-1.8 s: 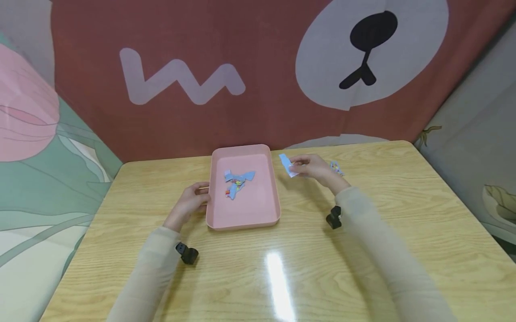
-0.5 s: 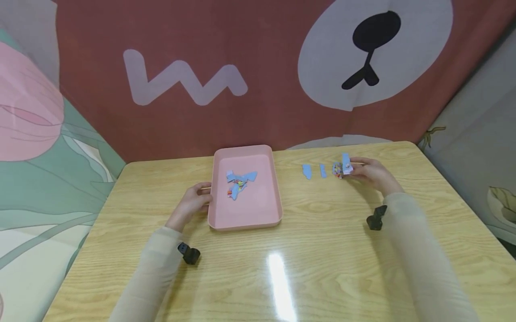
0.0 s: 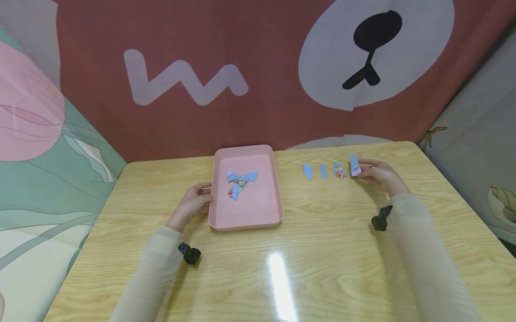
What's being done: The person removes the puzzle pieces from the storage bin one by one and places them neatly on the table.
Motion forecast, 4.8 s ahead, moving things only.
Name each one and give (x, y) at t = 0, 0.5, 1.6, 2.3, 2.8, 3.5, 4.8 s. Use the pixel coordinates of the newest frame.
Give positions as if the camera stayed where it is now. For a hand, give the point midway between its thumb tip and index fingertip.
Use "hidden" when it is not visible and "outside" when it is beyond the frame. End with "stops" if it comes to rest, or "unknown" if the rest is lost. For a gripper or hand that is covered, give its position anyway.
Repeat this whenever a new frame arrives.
right hand: (360, 167) (364, 170) (365, 171) (334, 160) (287, 163) (264, 173) (257, 183)

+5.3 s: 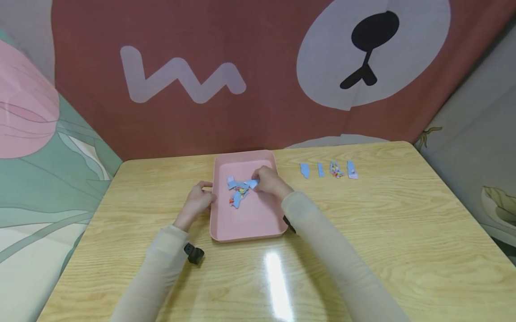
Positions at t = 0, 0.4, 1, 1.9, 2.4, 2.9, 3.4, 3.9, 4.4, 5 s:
triangular blue puzzle piece: (252, 183) (252, 185) (256, 178) (307, 156) (332, 159) (349, 160) (360, 163) (366, 167) stops
right hand: (255, 185) (257, 183) (261, 176) (312, 153) (339, 156) (354, 158) (367, 163) (374, 168) (373, 169) (369, 165)

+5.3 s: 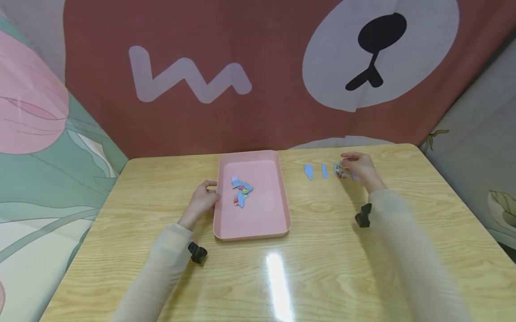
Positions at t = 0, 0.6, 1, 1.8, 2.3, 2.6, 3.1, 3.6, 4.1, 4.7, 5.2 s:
short blue and pink puzzle piece: (235, 182) (235, 182) (235, 182) (235, 182) (235, 182) (235, 182) (236, 182) (235, 181) (235, 179) (243, 164) (264, 164)
right hand: (343, 158) (285, 157) (261, 157) (243, 168) (239, 176) (239, 178) (240, 180) (240, 183) (241, 179) (247, 161) (268, 160)

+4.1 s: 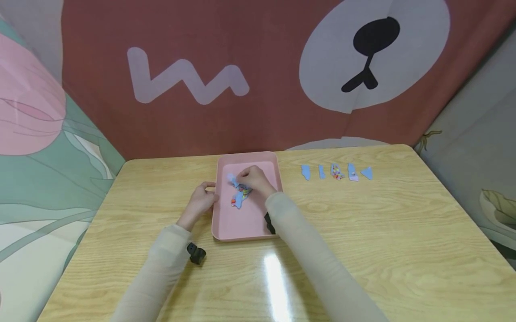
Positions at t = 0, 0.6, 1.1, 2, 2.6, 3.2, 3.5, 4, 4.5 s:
short blue and pink puzzle piece: (233, 180) (241, 165) (261, 164) (296, 176) (309, 186) (311, 188) stops
right hand: (239, 179) (245, 162) (265, 161) (301, 172) (313, 182) (315, 185) (316, 186) (316, 182) (293, 168)

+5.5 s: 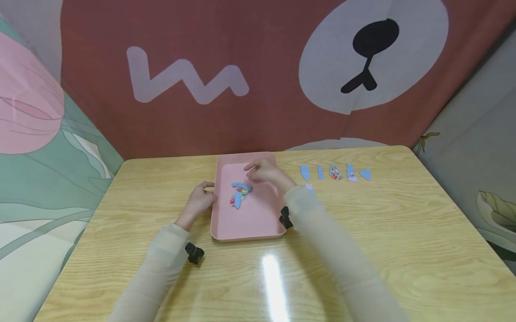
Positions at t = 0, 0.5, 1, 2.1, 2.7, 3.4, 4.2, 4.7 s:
narrow notched blue puzzle piece: (238, 185) (238, 185) (238, 185) (238, 186) (240, 182) (250, 170) (283, 175) (306, 177)
right hand: (249, 174) (244, 178) (243, 184) (243, 187) (244, 181) (251, 168) (284, 171) (309, 174)

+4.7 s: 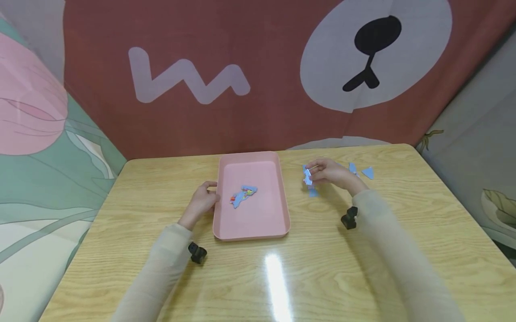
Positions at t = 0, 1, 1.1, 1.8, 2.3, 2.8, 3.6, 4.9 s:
narrow notched blue puzzle piece: (308, 176) (327, 187) stops
right hand: (311, 173) (330, 184) (331, 184) (334, 184) (324, 175) (293, 167) (253, 174) (251, 188)

